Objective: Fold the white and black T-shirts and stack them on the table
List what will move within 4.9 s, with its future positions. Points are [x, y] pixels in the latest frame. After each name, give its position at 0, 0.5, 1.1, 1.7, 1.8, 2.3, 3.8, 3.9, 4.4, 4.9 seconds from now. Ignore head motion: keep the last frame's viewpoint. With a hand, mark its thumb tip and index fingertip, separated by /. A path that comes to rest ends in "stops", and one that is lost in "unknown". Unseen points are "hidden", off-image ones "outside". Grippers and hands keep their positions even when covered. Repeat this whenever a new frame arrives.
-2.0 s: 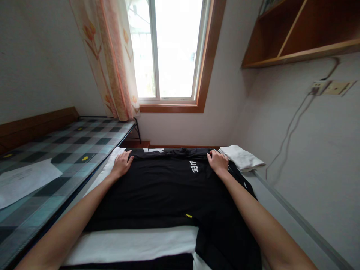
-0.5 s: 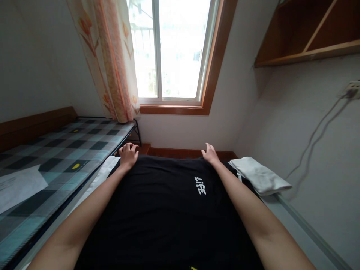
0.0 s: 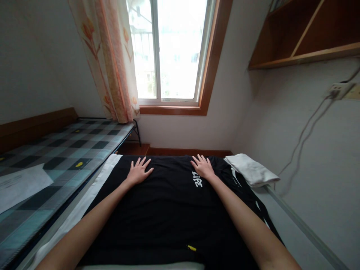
black T-shirt with white and yellow print: [170, 202] [170, 202] [170, 202] [170, 202] [170, 202] [170, 210] [170, 207] [169, 207] [166, 213] [167, 218]
left hand: [153, 169]/[150, 159] [151, 180]/[148, 168] [124, 199]/[126, 184] [158, 227]/[164, 208] [178, 241]/[188, 223] [209, 261]/[216, 259] [215, 254]/[214, 248] [214, 254]/[210, 251] [214, 255]/[210, 245] [215, 257]/[212, 251]
right hand: [192, 162]/[193, 156] [199, 175]/[201, 167] [220, 203]/[218, 189] [265, 252]/[250, 236] outside/[253, 252] outside [206, 187]/[207, 187] [204, 186]/[204, 186] [216, 190]/[220, 193] [243, 204]/[247, 209]

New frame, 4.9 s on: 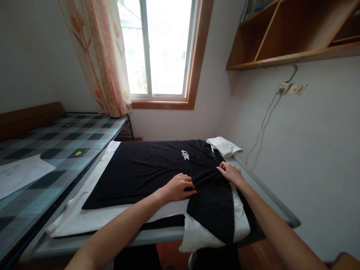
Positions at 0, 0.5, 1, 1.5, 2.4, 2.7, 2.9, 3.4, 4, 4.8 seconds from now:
black T-shirt with white and yellow print: [165, 167] [169, 167] [169, 167] [167, 171] [167, 171] [166, 171] [167, 171] [167, 172] [163, 176] [162, 174]
left hand: [196, 192]/[195, 192] [179, 183]/[179, 171] [118, 187]/[119, 184] [106, 193]/[110, 190] [105, 194]/[109, 192] [105, 192]/[106, 194] [104, 186]/[104, 188] [102, 185]/[104, 182] [70, 179]/[72, 181] [108, 165]/[106, 167]
right hand: [217, 167]/[220, 170] [197, 180]/[193, 171] [225, 179]/[219, 174] [226, 177]/[221, 175] [226, 177]/[221, 175] [225, 177]/[221, 175] [226, 171]/[222, 170] [229, 171]/[225, 170] [232, 183]/[227, 181] [212, 169]/[213, 172]

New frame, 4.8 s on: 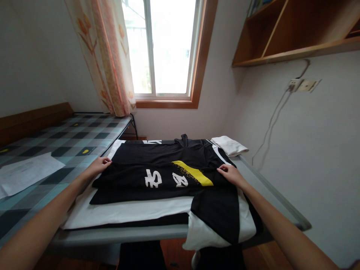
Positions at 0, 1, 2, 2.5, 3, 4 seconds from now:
left hand: [114, 162]/[112, 165] [123, 166]/[126, 163] [154, 164]/[155, 156] [155, 165]/[156, 155] [155, 165]/[156, 155] [164, 154]/[164, 149]
right hand: [217, 169]/[217, 171] [207, 170]/[203, 166] [183, 153]/[183, 153] [187, 136]/[189, 133] [186, 132]/[186, 129] [201, 147]/[204, 140]

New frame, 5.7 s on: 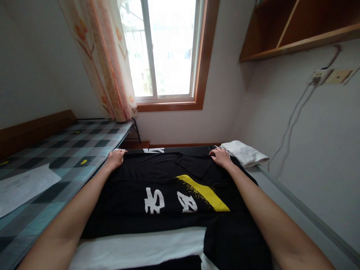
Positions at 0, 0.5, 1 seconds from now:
left hand: [122, 157]/[127, 153] [107, 169]/[111, 166] [104, 201]/[106, 199]
right hand: [212, 156]/[210, 156] [227, 164]/[223, 163] [235, 182]/[230, 181]

